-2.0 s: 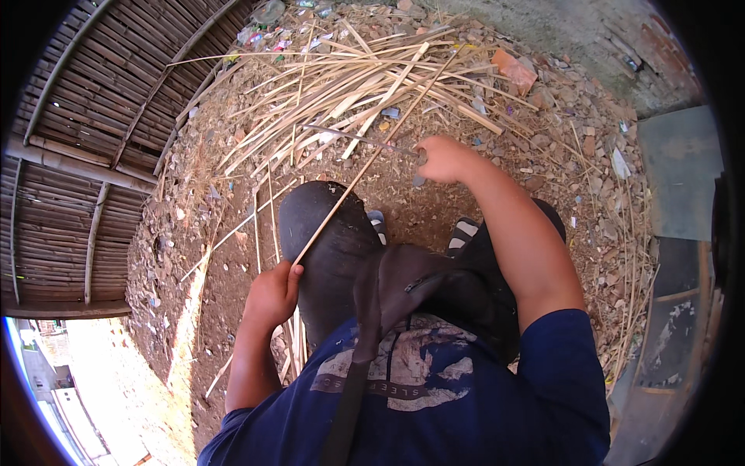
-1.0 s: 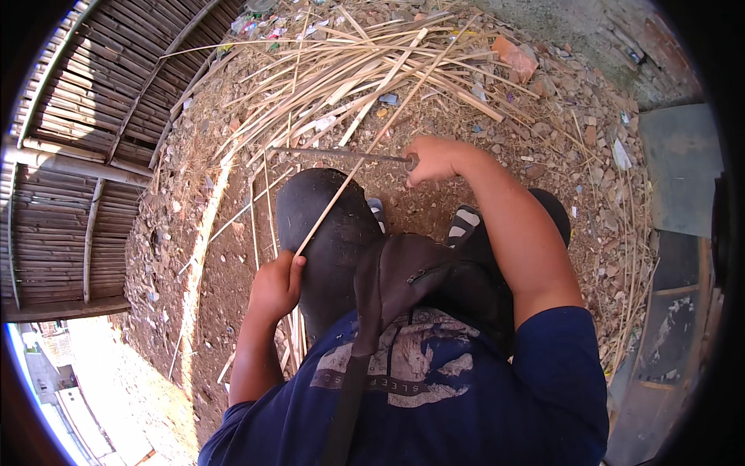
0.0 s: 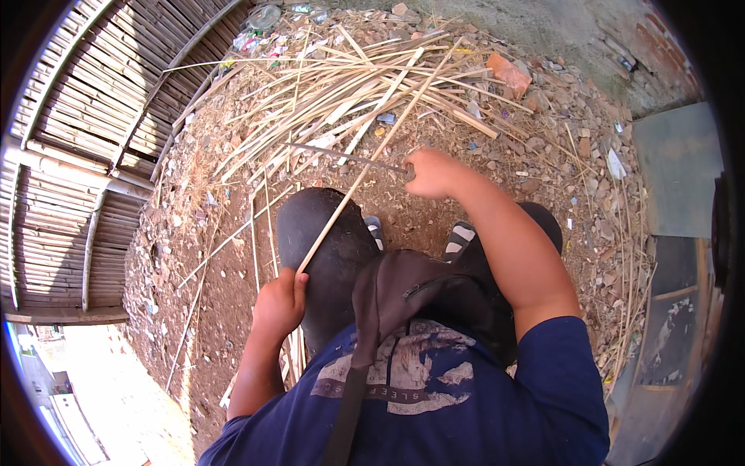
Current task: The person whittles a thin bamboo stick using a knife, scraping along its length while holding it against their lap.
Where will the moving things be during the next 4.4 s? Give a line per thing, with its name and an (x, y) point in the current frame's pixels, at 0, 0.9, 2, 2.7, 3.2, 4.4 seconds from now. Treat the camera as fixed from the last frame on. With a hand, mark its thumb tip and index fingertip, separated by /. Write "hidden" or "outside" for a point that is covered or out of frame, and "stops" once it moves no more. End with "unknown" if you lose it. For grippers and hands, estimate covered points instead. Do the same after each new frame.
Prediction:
long-bladed knife: (357, 160) (360, 173) (395, 144) (371, 142) (343, 167) (340, 186)
left hand: (304, 275)/(292, 285) (304, 269)/(294, 278) (303, 266)/(289, 273) (302, 271)/(291, 279) (295, 278)/(288, 289) (292, 288)/(284, 296)
right hand: (414, 187)/(412, 173) (414, 194)/(408, 178) (431, 168)/(429, 162) (415, 176)/(413, 165) (406, 190)/(403, 177) (422, 185)/(416, 172)

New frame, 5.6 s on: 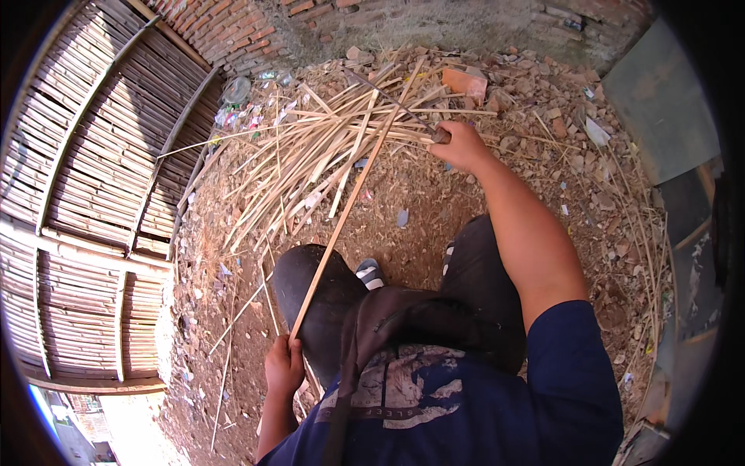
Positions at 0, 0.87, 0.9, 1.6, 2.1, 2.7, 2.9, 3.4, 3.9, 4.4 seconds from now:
thin bamboo stick: (338, 230) (338, 237) (338, 237) (349, 239) (325, 243) (333, 240) (334, 245) (330, 243) (324, 233) (330, 231)
long-bladed knife: (402, 106) (328, 230) (329, 229) (335, 239) (332, 248) (332, 226) (362, 147) (350, 149) (337, 203) (340, 187)
left hand: (297, 340)/(293, 343) (301, 337)/(299, 348) (301, 337)/(299, 348) (302, 338)/(300, 351) (299, 334)/(298, 348) (298, 336)/(297, 350) (297, 336)/(294, 348) (297, 335)/(295, 349) (290, 338)/(296, 359) (297, 336)/(296, 348)
right hand: (431, 150)/(438, 138) (393, 215)/(385, 206) (395, 214)/(388, 205) (397, 221)/(396, 212) (388, 219)/(383, 209) (393, 208)/(390, 197) (408, 179)/(408, 170) (400, 181)/(397, 167) (395, 204)/(389, 200) (393, 207)/(388, 198)

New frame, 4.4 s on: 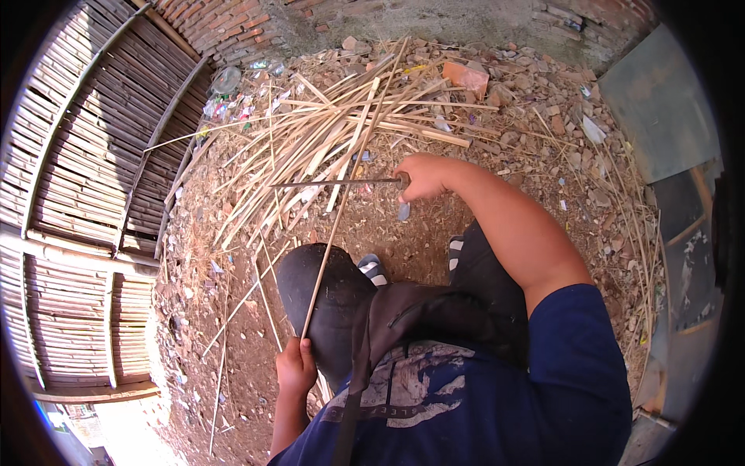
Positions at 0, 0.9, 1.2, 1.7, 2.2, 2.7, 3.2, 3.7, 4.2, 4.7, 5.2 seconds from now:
thin bamboo stick: (335, 227) (337, 233) (338, 237) (337, 241) (338, 248) (350, 254) (339, 252) (329, 251) (328, 245) (319, 223) (310, 224)
long-bladed knife: (347, 182) (338, 232) (345, 197) (344, 190) (337, 220) (343, 233) (349, 218) (346, 220) (352, 194) (487, 89) (430, 56)
left hand: (305, 340)/(303, 352) (304, 346)/(299, 356) (303, 345)/(298, 357) (304, 350)/(300, 362) (299, 357)/(297, 371) (298, 365)/(297, 380) (297, 365)/(296, 377) (289, 368)/(288, 379) (282, 367)/(280, 377) (285, 362)/(283, 366) (291, 352)/(289, 351)
right hand: (404, 202)/(397, 193) (407, 212)/(393, 207) (410, 200)/(406, 190) (402, 203)/(400, 187) (404, 209)/(399, 199) (406, 211)/(402, 200) (414, 192)/(411, 180) (412, 186)/(409, 178) (415, 179)/(411, 171) (462, 110)/(465, 115) (430, 116)/(438, 117)

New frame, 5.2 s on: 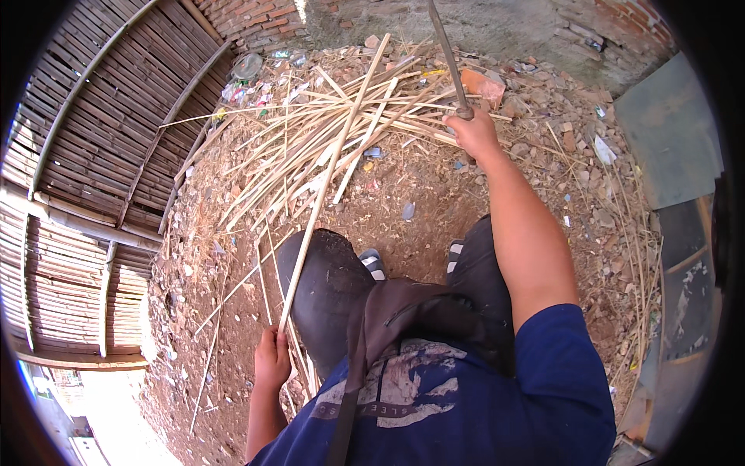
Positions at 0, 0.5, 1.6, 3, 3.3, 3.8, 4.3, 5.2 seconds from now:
thin bamboo stick: (317, 210) (314, 224) (330, 257) (317, 236) (319, 246) (316, 249) (321, 251) (328, 242)
long-bladed knife: (451, 61) (361, 143) (335, 229) (345, 154) (360, 131) (338, 184) (345, 184) (346, 193)
left hand: (283, 333)/(280, 332) (292, 324)/(289, 338) (301, 319)/(295, 331) (286, 339)/(281, 352) (278, 348)/(274, 358) (274, 356)/(268, 365) (269, 357)/(263, 365) (302, 307)/(296, 319)
right hand: (445, 118)/(453, 121) (416, 166)/(418, 153) (396, 216)/(394, 203) (407, 177)/(403, 166) (414, 167)/(412, 159) (407, 183)/(406, 176) (411, 184)/(410, 174) (395, 208)/(390, 203)

